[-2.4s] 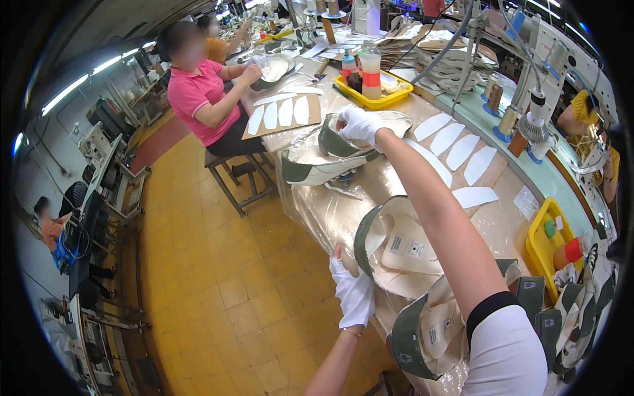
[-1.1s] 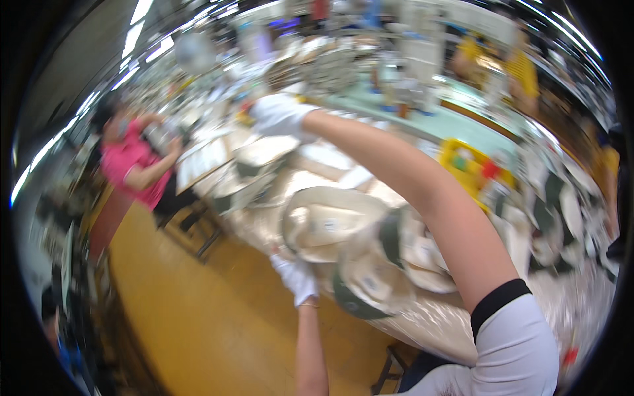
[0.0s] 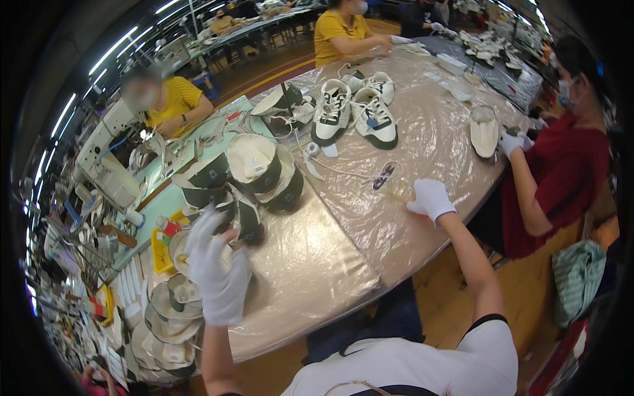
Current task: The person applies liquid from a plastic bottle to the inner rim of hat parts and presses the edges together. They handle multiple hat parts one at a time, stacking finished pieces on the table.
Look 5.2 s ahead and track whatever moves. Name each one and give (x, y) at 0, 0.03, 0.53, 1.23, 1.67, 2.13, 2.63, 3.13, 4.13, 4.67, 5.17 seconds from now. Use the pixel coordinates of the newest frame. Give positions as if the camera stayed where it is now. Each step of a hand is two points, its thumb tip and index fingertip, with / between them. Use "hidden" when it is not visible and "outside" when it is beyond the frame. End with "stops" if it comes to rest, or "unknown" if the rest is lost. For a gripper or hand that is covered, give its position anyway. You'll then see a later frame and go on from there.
clear plastic bottle with red label: (406, 201) (409, 199) (462, 222) (445, 218) (463, 216) (487, 253) (489, 302) (485, 307) (481, 283) (479, 281) (485, 286)
cream and green shoe upper: (332, 113) (332, 113) (337, 117) (331, 102) (366, 135) (358, 253) (358, 253) (361, 245) (370, 252) (371, 249) (360, 251)
cream and green shoe upper: (374, 118) (374, 118) (374, 118) (365, 119) (345, 81) (354, 195) stops
left hand: (233, 248)/(230, 235) (252, 235)/(252, 222) (354, 108)/(346, 109) (344, 98)/(340, 94) (314, 116)/(317, 104) (277, 245)/(276, 233) (316, 246)/(311, 230) (322, 249)/(314, 239) (336, 263)/(323, 248) (336, 259)/(334, 251) (325, 262)/(320, 255)
right hand: (409, 206)/(420, 192) (410, 206)/(421, 193) (476, 204)/(454, 203) (465, 205)/(443, 203) (480, 201)/(457, 194) (505, 240)/(481, 231) (510, 293)/(493, 280) (507, 301)/(492, 287) (502, 276)/(474, 260) (498, 271)/(468, 260) (504, 279)/(475, 265)

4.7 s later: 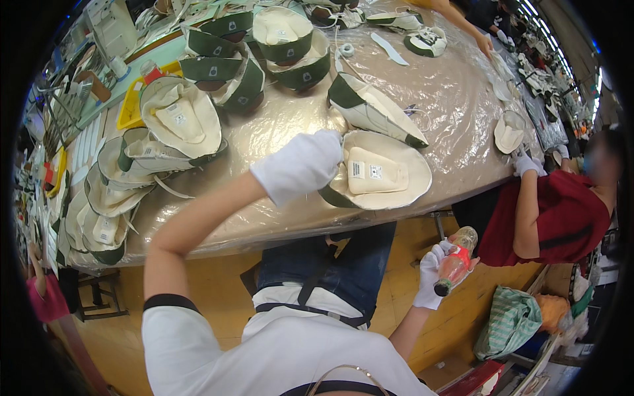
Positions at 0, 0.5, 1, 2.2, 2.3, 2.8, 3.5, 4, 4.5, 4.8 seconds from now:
clear plastic bottle with red label: (456, 261) (460, 269) (374, 277) (366, 240) (368, 241) (372, 268) (398, 245) (366, 254) (373, 264) (451, 230)
cream and green shoe upper: (374, 170) (360, 168) (384, 178) (376, 151) (378, 151) (365, 162) (347, 169) (348, 158) (350, 163) (340, 163)
left hand: (332, 164)/(333, 155) (317, 163)/(314, 154) (378, 219)/(368, 218) (408, 179)/(400, 180) (409, 179)/(401, 180) (389, 191)/(386, 187) (377, 206)/(399, 201) (382, 209)/(378, 195) (364, 213)/(382, 194) (367, 210)/(387, 189)
right hand: (479, 260)/(456, 234) (483, 271)/(462, 242) (390, 288)/(391, 258) (381, 248)/(388, 223) (383, 246)/(390, 220) (390, 267)/(393, 250) (412, 247)/(418, 231) (385, 263)/(387, 241) (391, 273)/(393, 250) (430, 256)/(438, 211)

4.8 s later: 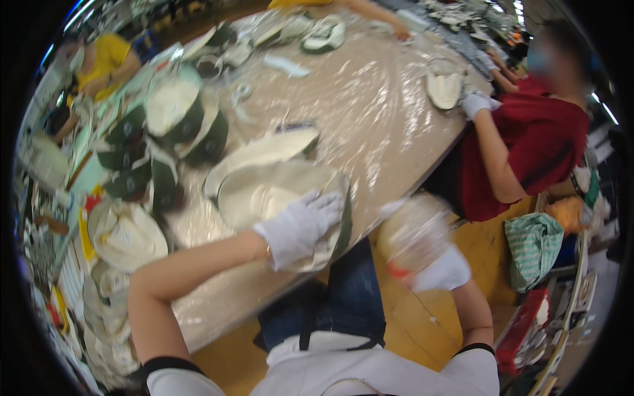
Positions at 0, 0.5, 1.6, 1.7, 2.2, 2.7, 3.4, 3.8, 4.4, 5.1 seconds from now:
clear plastic bottle with red label: (414, 238) (349, 114) (401, 195) (402, 184) (414, 184) (399, 183) (399, 186) (402, 208) (421, 197) (395, 183)
cream and green shoe upper: (282, 210) (305, 206) (325, 191) (317, 200) (318, 199) (331, 179) (331, 175) (331, 178) (320, 176) (339, 167)
left hand: (327, 246)/(337, 215) (337, 243)/(349, 216) (378, 271)/(358, 230) (375, 273)/(355, 231) (353, 264)/(361, 242) (283, 235)/(279, 202) (337, 267)/(343, 239) (335, 248)/(335, 241) (334, 237)/(333, 233) (344, 237)/(343, 236)
right hand: (402, 274)/(392, 224) (327, 152)/(335, 121) (375, 210)/(380, 187) (375, 208)/(381, 186) (385, 201)/(391, 181) (375, 206)/(383, 183) (375, 205)/(382, 183) (371, 226)/(385, 202) (387, 212)/(405, 190) (372, 199)/(379, 183)

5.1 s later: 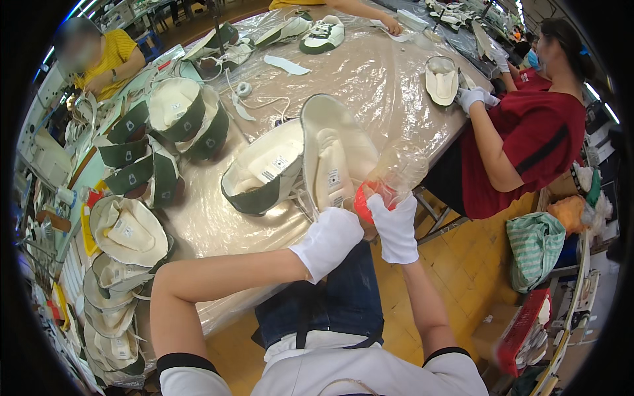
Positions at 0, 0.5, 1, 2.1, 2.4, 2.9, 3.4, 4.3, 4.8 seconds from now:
clear plastic bottle with red label: (392, 178) (407, 181) (428, 166) (431, 197) (432, 197) (431, 196) (430, 189) (422, 202) (418, 185)
cream and green shoe upper: (337, 163) (336, 157) (345, 156) (334, 161) (334, 163) (328, 164) (319, 174) (325, 169) (336, 168)
left hand: (341, 232)/(340, 231) (339, 228)/(339, 228) (348, 232)/(349, 229) (368, 197)/(360, 192) (368, 203)/(368, 190) (363, 199)/(363, 188) (356, 216)/(367, 212) (346, 212)/(350, 208) (349, 213)/(354, 210)
right hand: (369, 194)/(376, 178) (394, 175)/(399, 169) (393, 176)/(410, 155) (409, 193)/(428, 178) (409, 195)/(429, 180) (407, 193)/(424, 179) (406, 188)/(420, 174) (394, 200)/(405, 181) (399, 184)/(407, 167)

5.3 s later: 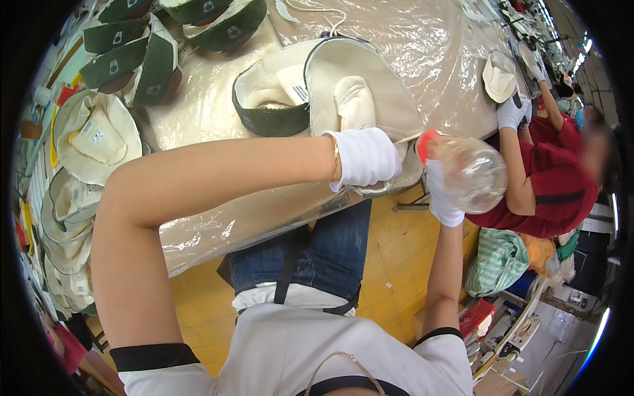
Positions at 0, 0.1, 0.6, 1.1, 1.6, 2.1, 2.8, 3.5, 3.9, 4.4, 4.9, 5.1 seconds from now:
clear plastic bottle with red label: (460, 168) (428, 171) (457, 153) (454, 184) (456, 184) (448, 183) (421, 159) (426, 189) (422, 183) (425, 177) (405, 159) (402, 156)
cream and green shoe upper: (363, 111) (365, 111) (348, 126) (330, 130) (325, 132) (322, 134) (297, 153) (302, 153) (301, 151) (300, 149) (335, 119) (339, 111)
left hand: (369, 173)/(373, 168) (369, 173)/(374, 167) (374, 182)/(380, 175) (371, 174)/(387, 166) (384, 191)/(364, 165) (378, 178)/(359, 177) (366, 172)/(352, 173) (358, 170)/(351, 166) (362, 168)/(351, 169) (359, 175)/(349, 176) (388, 151)/(389, 149) (392, 148)/(393, 145)
right hand: (427, 152)/(439, 133) (422, 152)/(432, 135) (427, 152)/(442, 135) (425, 175)/(446, 163) (416, 177)/(448, 161) (406, 184)/(437, 163) (386, 174)/(407, 156) (383, 187)/(409, 171) (387, 180)/(415, 161) (386, 186)/(404, 165) (364, 130)/(370, 117) (374, 128)/(379, 115)

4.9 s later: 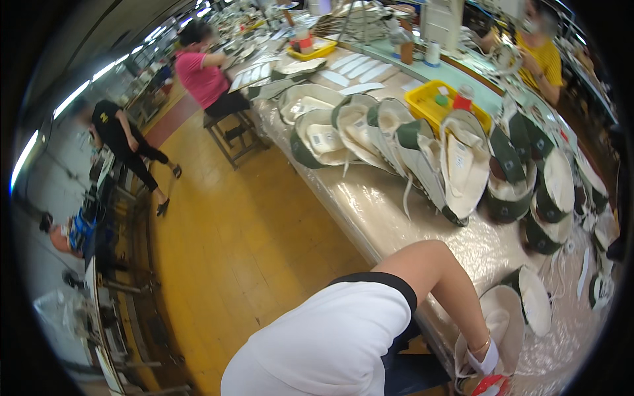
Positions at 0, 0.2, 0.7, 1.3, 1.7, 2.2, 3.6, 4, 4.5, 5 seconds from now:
clear plastic bottle with red label: (489, 386) (489, 384) (471, 386) outside (480, 392) outside outside outside outside outside
cream and green shoe upper: (492, 332) (497, 331) (489, 335) (468, 326) (476, 341) (498, 315) (466, 328) (469, 330) (499, 360) (539, 354)
left hand: (480, 377)/(480, 377) (480, 379)/(481, 379) (467, 373)/(472, 373) (480, 370)/(465, 366) (466, 369)/(466, 368) (484, 361)/(485, 352) (479, 355)/(482, 357) (485, 293)/(502, 283) (521, 337)/(527, 338) (571, 295)/(579, 286)
right hand: (501, 353)/(510, 351) (503, 357)/(511, 356) (483, 384)/(492, 382) (502, 395)/outside (493, 390)/(498, 390) (511, 377)/(516, 369) outside outside outside outside

